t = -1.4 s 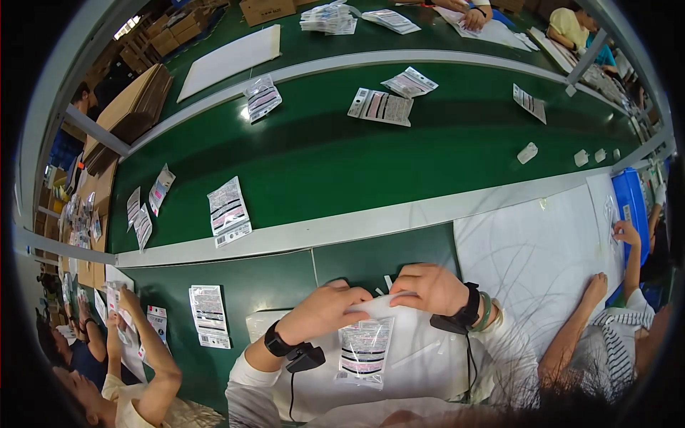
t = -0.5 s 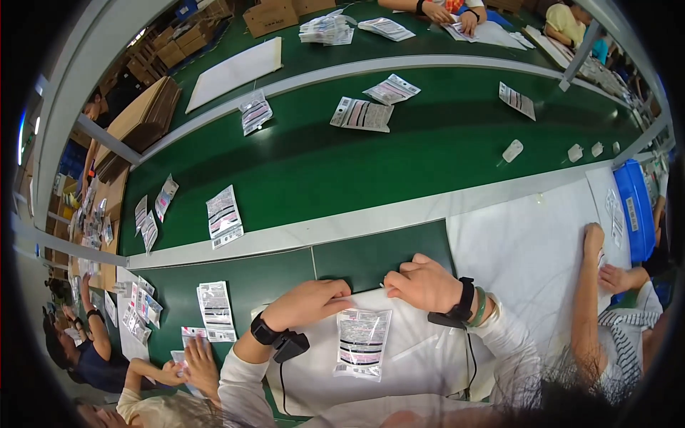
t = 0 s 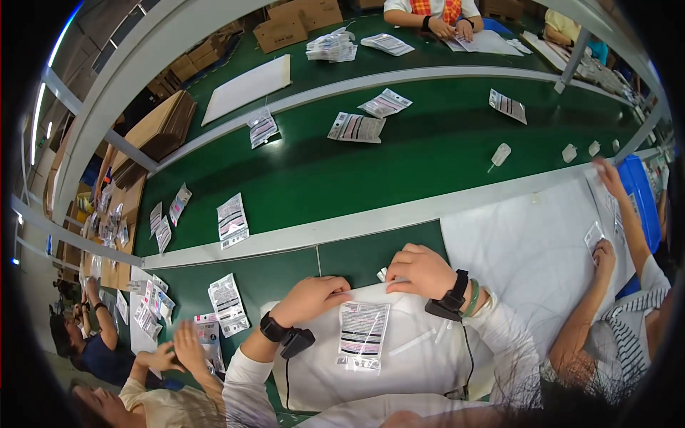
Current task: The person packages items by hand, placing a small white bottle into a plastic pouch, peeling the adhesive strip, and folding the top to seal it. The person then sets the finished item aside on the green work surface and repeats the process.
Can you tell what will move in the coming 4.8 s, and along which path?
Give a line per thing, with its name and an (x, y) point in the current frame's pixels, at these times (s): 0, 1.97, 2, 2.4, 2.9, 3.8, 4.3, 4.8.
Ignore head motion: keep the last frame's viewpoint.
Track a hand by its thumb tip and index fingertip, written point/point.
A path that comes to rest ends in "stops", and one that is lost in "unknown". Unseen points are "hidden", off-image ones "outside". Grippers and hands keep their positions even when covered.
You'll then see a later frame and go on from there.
left hand: (349, 299)/(344, 294) (388, 279)/(383, 277) (390, 278)/(385, 276) (391, 275)/(386, 273) (398, 275)/(393, 273) (408, 274)/(403, 272) (406, 273)/(402, 271) (391, 244)/(391, 242)
right hand: (387, 291)/(390, 275) (421, 281)/(420, 266) (423, 280)/(421, 266) (426, 277)/(429, 262) (437, 276)/(443, 263) (445, 282)/(428, 259) (441, 267)/(437, 258) (524, 347)/(548, 311)

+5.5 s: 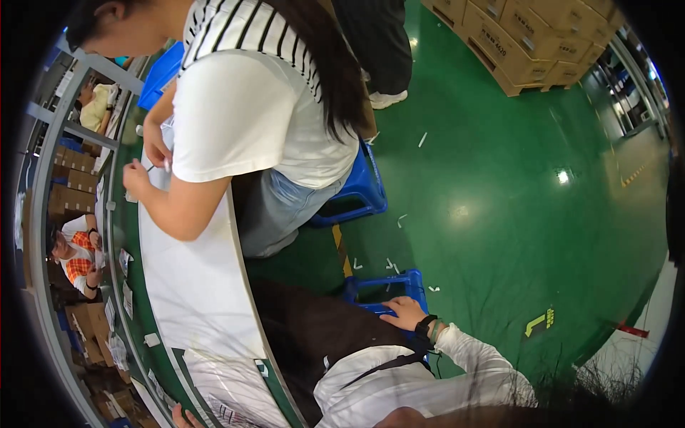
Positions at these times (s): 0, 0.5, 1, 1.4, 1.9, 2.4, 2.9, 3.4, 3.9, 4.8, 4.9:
white adhesive backing strips: (326, 363) (326, 363) (335, 359) (338, 358) (268, 383) (209, 388) (212, 403) (198, 349) (206, 330) stops
left hand: (201, 393)/(199, 390) outside outside (240, 384)/(235, 382) (255, 366)/(246, 368) (242, 368)/(239, 370) (225, 383)/(219, 382) (206, 390)/(193, 385) (208, 389)/(205, 389) (209, 385)/(209, 383) (208, 385)/(209, 382)
right hand: (382, 318)/(384, 298) (324, 351)/(317, 350) (342, 340)/(334, 342) (350, 338)/(344, 337) (279, 349)/(273, 349) (224, 372)/(220, 368) (224, 382)/(217, 378) (206, 334)/(204, 326) (229, 324)/(214, 305) (224, 318)/(220, 312) (222, 316)/(220, 309)

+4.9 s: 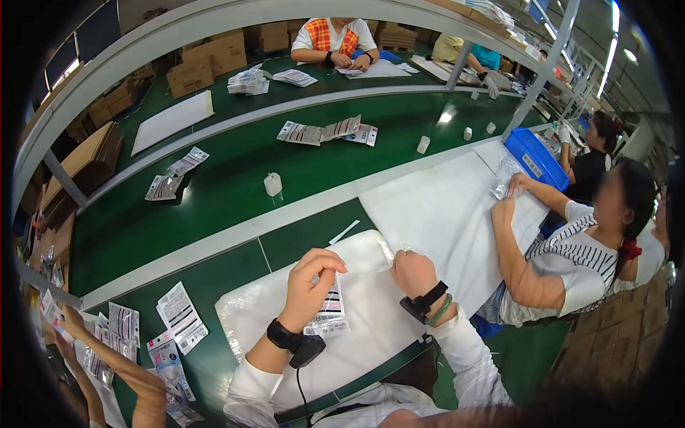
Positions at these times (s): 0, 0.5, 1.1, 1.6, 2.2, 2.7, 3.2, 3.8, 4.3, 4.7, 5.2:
white adhesive backing strips: (387, 253) (392, 252) (449, 278) (499, 300) (532, 382) (545, 390) (565, 366) (559, 380) (566, 388) outside outside
left hand: (330, 268)/(341, 272) (327, 267)/(338, 269) (327, 268)/(338, 270) (390, 301)/(400, 296) (406, 357)/(431, 342) (405, 355)/(426, 341) (399, 359)/(424, 346) (395, 349)/(410, 335) (405, 331)/(408, 316) (405, 309)/(413, 292) (404, 295)/(412, 279)
right hand: (393, 266)/(402, 264) (396, 255)/(399, 254) (384, 279)/(378, 273) (496, 301)/(497, 301) (530, 380)/(531, 379) (543, 386)/(542, 387) (562, 364)/(562, 364) (557, 376)/(555, 380) (564, 384)/(563, 386) outside outside

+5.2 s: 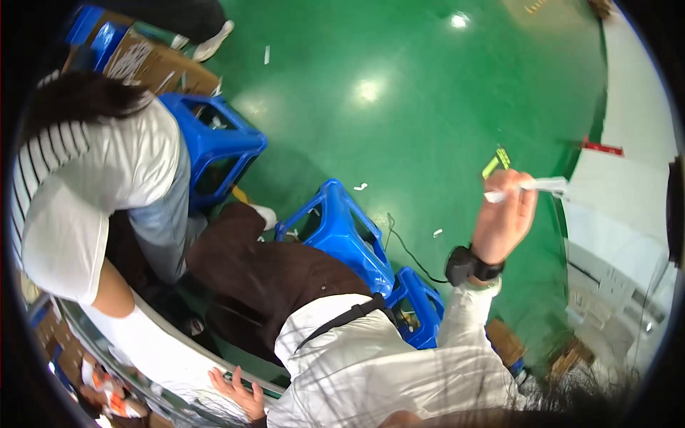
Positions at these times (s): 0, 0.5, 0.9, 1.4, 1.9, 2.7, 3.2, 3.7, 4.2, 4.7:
white adhesive backing strips: (527, 187) (243, 297) (288, 169) (230, 173) (210, 216) (195, 163) (177, 177) (168, 212) (152, 296) (156, 362)
left hand: (253, 385)/(235, 373) (266, 372)/(249, 359) (277, 373)/(261, 361) (274, 368)/(257, 354) (269, 358)/(251, 345) (266, 366)/(250, 351) (263, 366)/(249, 351) (263, 365)/(245, 350) (240, 336)/(218, 322) (280, 385)/(267, 383)
right hand: (511, 186)/(513, 177) (239, 290)/(234, 279) (275, 174)/(280, 175) (222, 180)/(230, 176) (203, 217)/(206, 215) (190, 169)/(195, 165) (172, 180)/(177, 175) (167, 217)/(169, 210) (146, 295)/(143, 289) (152, 363)/(151, 361)

